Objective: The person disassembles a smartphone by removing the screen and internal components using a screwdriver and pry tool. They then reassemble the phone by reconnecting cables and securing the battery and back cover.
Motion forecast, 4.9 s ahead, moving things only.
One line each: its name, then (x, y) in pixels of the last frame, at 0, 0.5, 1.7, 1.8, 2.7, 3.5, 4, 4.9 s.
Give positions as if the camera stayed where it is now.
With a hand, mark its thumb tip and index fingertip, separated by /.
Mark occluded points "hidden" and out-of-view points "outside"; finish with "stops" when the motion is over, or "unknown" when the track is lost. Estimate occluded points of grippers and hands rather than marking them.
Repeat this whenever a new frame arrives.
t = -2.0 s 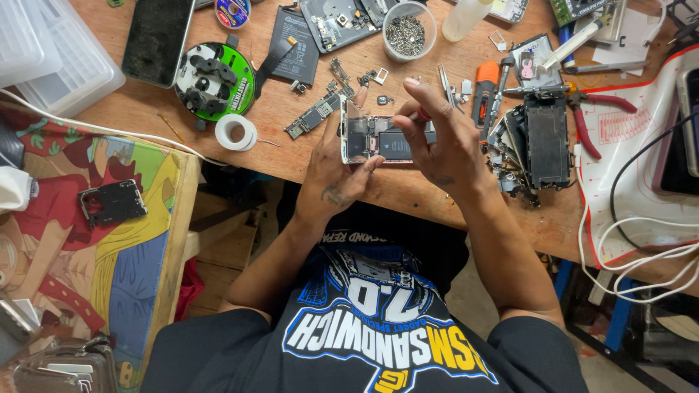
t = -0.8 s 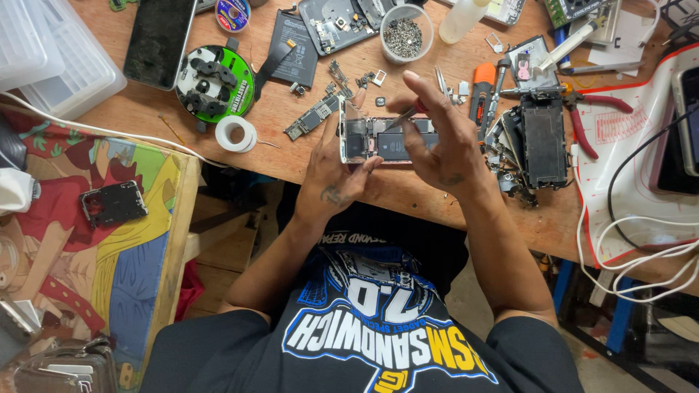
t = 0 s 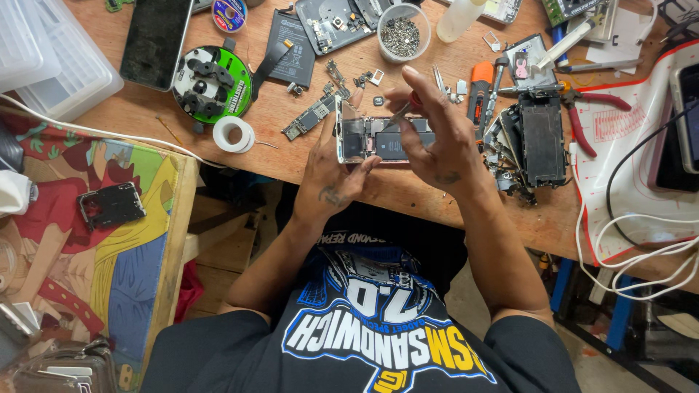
red-capped precision screwdriver: (403, 110) (401, 116) (492, 58) (488, 53) (448, 95) (387, 141) stops
right hand: (396, 123)/(411, 74) (388, 124)/(399, 83) (477, 59)/(529, 44) (476, 55)/(523, 43) (439, 93)/(434, 73) (383, 143)/(382, 108) (381, 145)/(389, 112) (381, 146)/(394, 113)

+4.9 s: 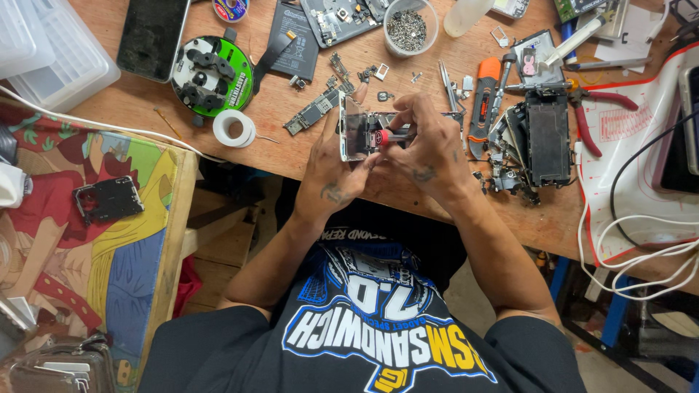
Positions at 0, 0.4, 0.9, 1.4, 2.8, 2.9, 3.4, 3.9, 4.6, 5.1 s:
red-capped precision screwdriver: (393, 136) (393, 137) (397, 133) (398, 130) (391, 142) (390, 142) (393, 136) (409, 123) (491, 94) (514, 99)
left hand: (378, 157)/(377, 106) (384, 156)/(371, 96) (384, 156)/(371, 96) (383, 162)/(365, 94) (382, 160)/(368, 99) (384, 160)/(379, 114) (383, 161)/(378, 119) (383, 163)/(366, 89) (383, 163)/(370, 146) (382, 159)/(371, 138)
right hand: (384, 141)/(398, 107) (389, 141)/(401, 111) (396, 137)/(405, 111) (382, 136)/(403, 112) (391, 131)/(400, 118) (391, 133)/(400, 119) (397, 124)/(404, 111) (406, 101)/(418, 102) (470, 76)/(481, 67) (512, 103)/(510, 102)

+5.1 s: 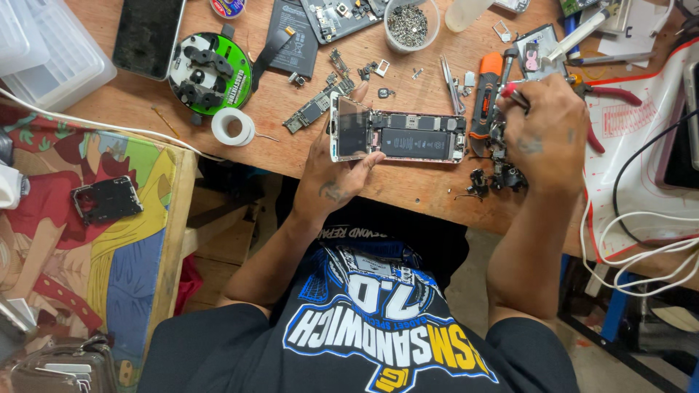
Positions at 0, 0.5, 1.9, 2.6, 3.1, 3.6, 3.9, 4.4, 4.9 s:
red-capped precision screwdriver: (516, 96) (406, 76) (441, 78) (426, 105) (423, 103) (428, 102) (421, 106) (424, 100) (425, 96)
left hand: (382, 157)/(371, 136) (382, 159)/(374, 103) (382, 154)/(371, 122) (384, 154)/(370, 118) (385, 155)/(376, 124) (383, 159)/(376, 129) (386, 158)/(375, 126) (381, 163)/(360, 99) (382, 159)/(365, 100)
right hand: (513, 100)/(511, 99) (396, 76)/(396, 75) (423, 72)/(418, 93) (415, 79)/(404, 95) (418, 72)/(401, 87) (426, 74)/(405, 90) (420, 75)/(398, 89) (421, 66)/(400, 80) (421, 64)/(403, 76)

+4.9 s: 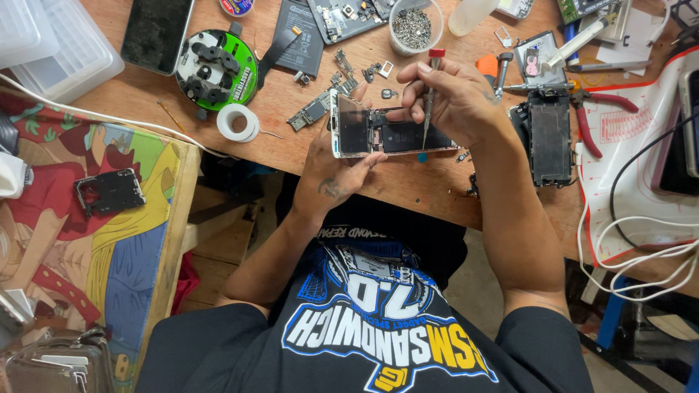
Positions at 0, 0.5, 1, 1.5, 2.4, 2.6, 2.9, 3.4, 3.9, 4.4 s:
red-capped precision screwdriver: (429, 96) (424, 98) (426, 98) (423, 99) (438, 70) (430, 77) (439, 85) (433, 89) (425, 94) (447, 94)
white-framed phone screen assembly: (349, 124) (345, 123) (342, 123) (343, 123) (316, 109) (313, 105) (306, 101) (304, 68) (301, 49) (312, 58)
rose-gold phone body with battery: (413, 132) (412, 133) (412, 132) (411, 132) (415, 131) (415, 131) (417, 131) (415, 129) (417, 128) (423, 122)
left hand: (385, 158)/(369, 99) (386, 156)/(362, 94) (385, 154)/(364, 102) (384, 156)/(362, 95) (369, 142)/(342, 75) (364, 141)/(345, 83) (341, 125)/(341, 80) (313, 87)/(291, 46) (303, 77)/(265, 38) (309, 99)/(274, 67)
right hand: (426, 65)/(407, 76) (423, 66)/(400, 75) (423, 66)/(402, 79) (418, 67)/(397, 82) (423, 68)/(407, 76) (408, 87)/(408, 86) (411, 113)/(426, 90) (410, 134)/(425, 93) (410, 144)/(429, 100) (428, 108)/(435, 97)

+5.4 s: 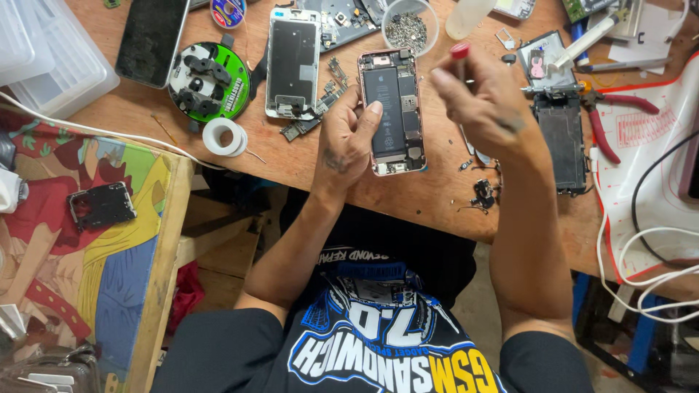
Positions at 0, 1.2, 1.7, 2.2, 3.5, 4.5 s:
red-capped precision screwdriver: (461, 68) (486, 88) (479, 84) (473, 89) (420, 123) (479, 99)
rose-gold phone body with battery: (391, 111) (396, 131) (400, 133) (399, 131) (405, 133) (402, 150)
left hand: (379, 104)/(389, 94) (403, 178)/(385, 94) (405, 173)/(381, 96) (406, 173)/(377, 99) (397, 163)/(387, 96) (405, 179)/(395, 119)
right hand: (435, 72)/(438, 84) (456, 92)/(516, 45) (452, 90)/(508, 43) (455, 93)/(502, 48) (406, 132)/(425, 95) (468, 105)/(521, 61)

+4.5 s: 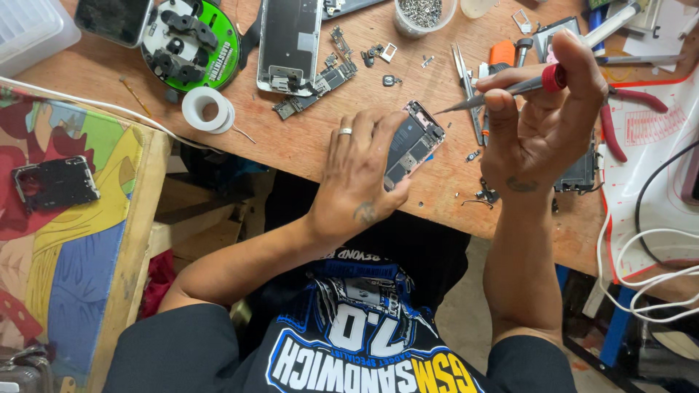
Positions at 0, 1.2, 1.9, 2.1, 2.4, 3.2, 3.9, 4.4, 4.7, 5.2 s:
red-capped precision screwdriver: (505, 93) (445, 128) (595, 72) (538, 94) (511, 84) (418, 112) (430, 111) (430, 110) (430, 111) (433, 116)
rose-gold phone body with battery: (407, 145) (375, 74) (426, 133) (418, 134) (411, 130) (412, 122) (414, 123) stops
left hand: (407, 179)/(402, 108) (381, 117)/(357, 36) (407, 165)/(442, 88) (403, 165)/(432, 85) (389, 165)/(391, 92) (387, 155)/(387, 83) (389, 151)/(390, 85) stops
right hand: (492, 98)/(561, 51) (428, 126)/(440, 127) (579, 64)/(565, 75) (516, 82)/(508, 77) (485, 86)/(550, 54) (401, 118)/(427, 78) (411, 115)/(436, 72) (409, 116)/(435, 72) (405, 123)/(427, 82) (415, 116)/(428, 86)

